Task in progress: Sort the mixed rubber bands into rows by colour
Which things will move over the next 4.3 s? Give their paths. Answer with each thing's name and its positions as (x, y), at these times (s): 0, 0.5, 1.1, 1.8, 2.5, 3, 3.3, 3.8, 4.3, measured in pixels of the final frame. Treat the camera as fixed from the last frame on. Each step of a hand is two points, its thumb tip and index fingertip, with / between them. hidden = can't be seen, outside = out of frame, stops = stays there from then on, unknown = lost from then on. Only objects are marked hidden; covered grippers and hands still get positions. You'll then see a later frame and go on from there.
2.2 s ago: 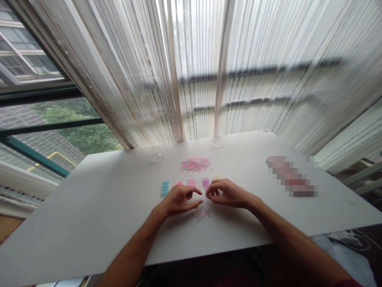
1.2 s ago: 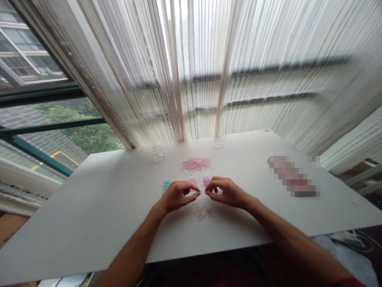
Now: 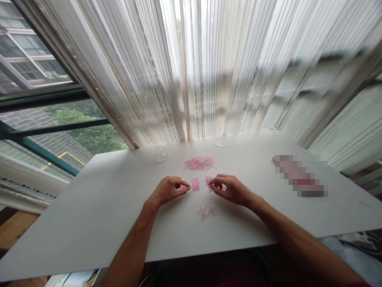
left hand: (187, 188)/(190, 188) (190, 192)/(192, 192) (189, 193)/(190, 193) (193, 193)/(198, 192) (197, 213)/(198, 211) (199, 211)/(199, 211) (199, 210)/(201, 210) (199, 209)/(200, 208) (198, 207)/(198, 208)
right hand: (212, 187)/(209, 188) (212, 187)/(210, 189) (212, 187)/(210, 190) (213, 188)/(210, 190) (217, 208)/(213, 210) (206, 212)/(205, 209) (206, 212)/(206, 212) (207, 208)/(207, 210) (205, 212)/(204, 207)

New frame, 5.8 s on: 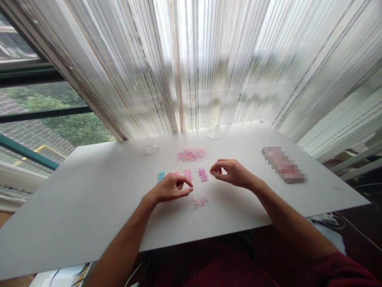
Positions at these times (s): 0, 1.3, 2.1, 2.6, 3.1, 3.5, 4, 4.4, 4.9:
yellow rubber band: (210, 173) (217, 181) (218, 178) (216, 177) (215, 177) hidden hidden hidden hidden
left hand: (192, 191)/(191, 190) (193, 199)/(195, 196) (191, 200)/(195, 197) (191, 200)/(195, 197) (191, 202)/(194, 199) (194, 203)/(194, 202) (195, 200)/(194, 200) (194, 201)/(195, 201) (195, 196)/(196, 197)
right hand: (212, 173)/(211, 175) (222, 184)/(220, 187) (223, 180)/(220, 183) (221, 179)/(218, 182) (221, 179)/(218, 181) (218, 180)/(215, 183) (202, 200)/(199, 199) (203, 198)/(201, 200) (203, 193)/(202, 195)

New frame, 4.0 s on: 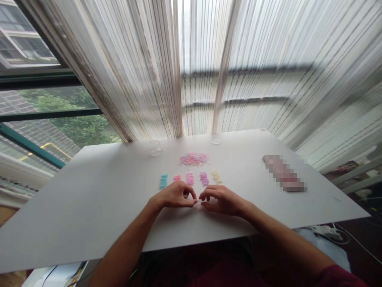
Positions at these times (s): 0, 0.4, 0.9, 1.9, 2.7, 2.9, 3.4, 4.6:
yellow rubber band: hidden (200, 202) (202, 197) (221, 183) (219, 184) (218, 184) hidden hidden
right hand: (203, 205)/(200, 203) (204, 203)/(202, 204) (205, 197)/(204, 199) (223, 186)/(223, 188) (223, 188)/(221, 190) (223, 188)/(221, 191) (221, 192)/(218, 195) (208, 204)/(207, 206)

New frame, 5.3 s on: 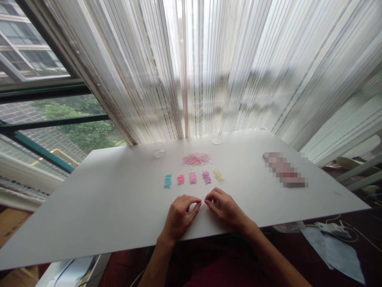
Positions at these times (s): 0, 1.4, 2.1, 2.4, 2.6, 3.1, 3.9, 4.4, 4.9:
light pink rubber band: hidden (200, 201) (199, 203) (196, 200) (180, 189) (183, 185) (192, 180) (192, 181) hidden
left hand: (200, 205)/(201, 204) (197, 204)/(198, 200) (196, 204)/(198, 204) (193, 200)/(194, 200) (179, 191)/(178, 191) (180, 188)/(181, 188) (188, 182)/(190, 181) (186, 183)/(190, 182) (191, 193)/(193, 191)
right hand: (207, 201)/(206, 204) (207, 201)/(206, 203) (206, 202)/(205, 204) (207, 202)/(204, 201) (207, 202)/(203, 202) (206, 202)/(204, 204) (206, 202)/(203, 204) (206, 202)/(204, 204) (214, 194)/(210, 194)

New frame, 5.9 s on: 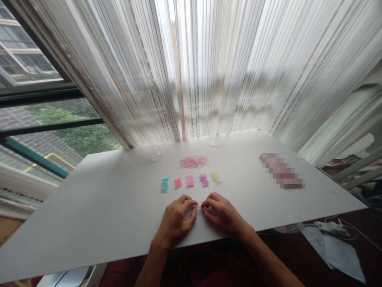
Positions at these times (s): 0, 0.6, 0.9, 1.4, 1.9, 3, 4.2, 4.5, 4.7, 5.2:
bright pink rubber band: hidden hidden hidden (198, 205) (198, 205) (176, 185) hidden hidden hidden hidden
left hand: (195, 209)/(199, 205) (195, 206)/(197, 206) (195, 206)/(197, 206) (195, 207)/(196, 206) (195, 206)/(196, 206) (173, 186)/(174, 186) (197, 214)/(195, 212) (196, 211)/(196, 212) (194, 209)/(195, 210) (195, 209)/(196, 207)

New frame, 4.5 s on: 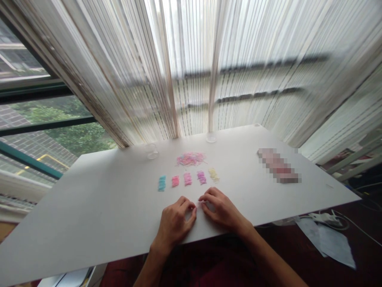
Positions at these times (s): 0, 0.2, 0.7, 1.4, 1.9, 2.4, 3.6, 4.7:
bright pink rubber band: hidden hidden hidden (196, 201) (172, 186) (173, 186) (174, 187) hidden
left hand: (194, 209)/(194, 210) (191, 207)/(192, 208) (193, 207)/(194, 205) (193, 203)/(195, 202) (168, 187)/(168, 186) (169, 187)/(169, 186) (170, 189)/(170, 189) (192, 208)/(194, 210)

